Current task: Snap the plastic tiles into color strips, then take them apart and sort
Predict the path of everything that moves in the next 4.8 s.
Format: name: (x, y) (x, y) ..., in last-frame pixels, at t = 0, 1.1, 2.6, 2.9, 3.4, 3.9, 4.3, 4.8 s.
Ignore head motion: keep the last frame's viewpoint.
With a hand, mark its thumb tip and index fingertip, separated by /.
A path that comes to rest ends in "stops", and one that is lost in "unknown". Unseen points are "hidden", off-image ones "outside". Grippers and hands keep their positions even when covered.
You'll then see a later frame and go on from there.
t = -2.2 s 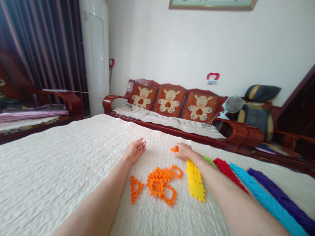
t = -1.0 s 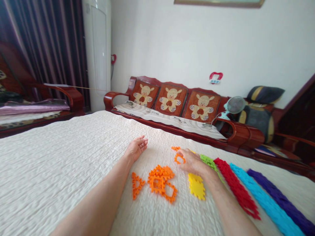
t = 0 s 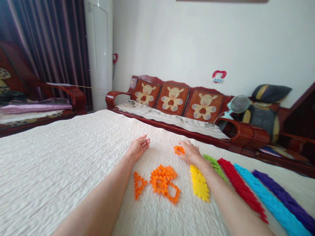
solid orange square tile: (170, 173) (171, 166) (179, 151) stops
orange square frame tile: (172, 192) (172, 192) (172, 192) (172, 192) (172, 190) (175, 169) (176, 172) (175, 174)
right hand: (182, 154)/(179, 144) (178, 170)/(166, 158) (181, 156)/(180, 147) (177, 158)/(173, 152) (171, 199)/(167, 182) (176, 174)/(170, 162) (177, 175)/(172, 164) (175, 179)/(174, 172)

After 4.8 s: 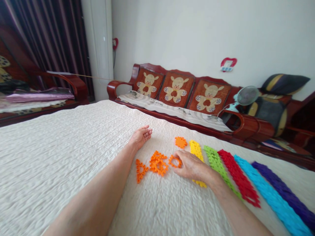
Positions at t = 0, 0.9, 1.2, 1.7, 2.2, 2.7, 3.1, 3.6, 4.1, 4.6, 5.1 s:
orange square frame tile: (175, 162) (180, 144) (180, 142) (180, 142) (180, 142) (180, 142) (180, 142) hidden hidden hidden hidden
orange triangle tile: (158, 157) (158, 157) (158, 157) (158, 156) (168, 146) (161, 154) (160, 155) (178, 146) (179, 146) stops
right hand: (175, 167)/(175, 160) (181, 148)/(180, 139) (173, 154)/(168, 149) (166, 158)/(162, 157) (177, 150)/(173, 145) (176, 155)/(166, 146) (167, 158)/(157, 151) (178, 150)/(174, 143) (182, 150)/(179, 141) (169, 172)/(157, 158) (165, 172)/(155, 159)

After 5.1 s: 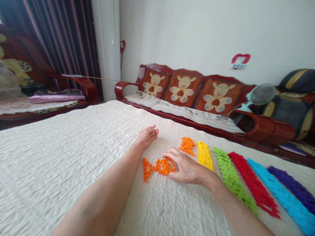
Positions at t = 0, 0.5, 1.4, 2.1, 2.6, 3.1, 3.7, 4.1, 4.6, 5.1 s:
orange square frame tile: (169, 165) (188, 150) (185, 149) (179, 160) (187, 149) (187, 150) (186, 151) (186, 151) hidden hidden
orange window-grid square tile: (162, 167) (162, 167) (162, 167) (162, 167) (162, 167) (162, 167) (163, 167) (166, 163) (174, 163) (177, 167)
right hand: (172, 173)/(162, 159) (190, 156)/(183, 145) (181, 152)/(186, 148) (183, 164)/(175, 157) (186, 153)/(184, 143) (185, 154)/(185, 146) (164, 176)/(159, 160) (171, 167)/(165, 165) (175, 163)/(178, 165) (186, 170)/(180, 161)

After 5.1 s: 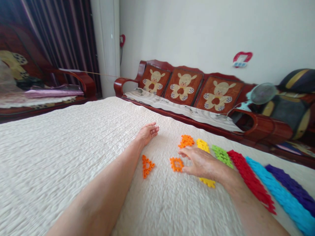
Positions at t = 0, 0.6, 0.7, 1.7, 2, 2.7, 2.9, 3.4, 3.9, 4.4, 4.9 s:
orange window-grid square tile: (177, 165) (186, 149) (186, 150) (186, 152) (186, 152) hidden hidden hidden hidden hidden hidden
orange triangle tile: (147, 166) (147, 166) (147, 166) (147, 166) (149, 170) (174, 165) (173, 162) (185, 151) (184, 153) (185, 155) (185, 155)
left hand: (156, 128)/(155, 123) (156, 128)/(156, 123) (156, 128)/(156, 123) (155, 128)/(154, 123) (155, 127)/(154, 123) (155, 127)/(154, 123) (155, 128)/(155, 123) (155, 128)/(155, 123) (155, 128)/(155, 123) (157, 128)/(156, 124) (161, 139)/(165, 138)
right hand: (186, 167)/(180, 159) (185, 153)/(185, 145) (184, 154)/(183, 146) (159, 171)/(148, 162) (154, 178)/(144, 174) (176, 157)/(176, 161) (177, 162)/(177, 159) (186, 155)/(183, 150) (185, 157)/(184, 154) (207, 160)/(203, 156) (222, 223)/(212, 222)

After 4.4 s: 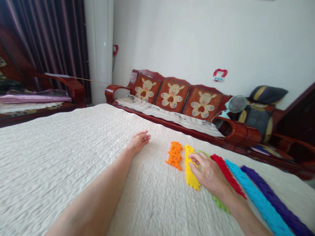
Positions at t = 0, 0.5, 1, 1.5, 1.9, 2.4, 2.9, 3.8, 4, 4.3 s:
left hand: (148, 135)/(147, 132) (152, 146)/(156, 145) (147, 178)/(155, 177) (130, 198)/(140, 191) (130, 198)/(140, 191) (131, 197)/(140, 191) (130, 196)/(138, 189) (178, 151)/(177, 143) (180, 147)/(178, 139) (181, 153)/(180, 149)
right hand: (192, 164)/(188, 161) (204, 222)/(197, 222) (204, 222)/(197, 218) outside/(196, 220) outside/(200, 227) outside/(202, 232) outside outside/(245, 234) outside/(246, 235) outside

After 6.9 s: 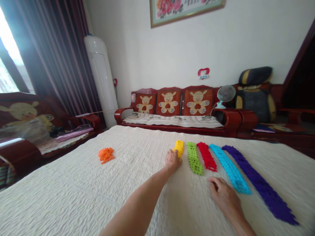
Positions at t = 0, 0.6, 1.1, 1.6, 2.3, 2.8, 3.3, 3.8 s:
bunch of yellow tiles: (176, 153) (141, 154) (113, 154) stops
bunch of yellow tiles: (180, 146) (180, 146) (180, 146) (180, 152) (164, 152) (116, 153) stops
left hand: (180, 158)/(177, 153) (122, 147)/(120, 145) (179, 145)/(174, 139) (185, 147)/(185, 144) (160, 151)/(159, 147) (121, 146)/(119, 140) (180, 157)/(178, 150) (201, 163)/(196, 153)
right hand: (213, 183)/(209, 182) (213, 183)/(209, 182) (214, 183)/(209, 184) (215, 184)/(210, 184) (212, 182)/(209, 182) (212, 182)/(209, 182) (219, 198)/(210, 194) (221, 201)/(214, 198)

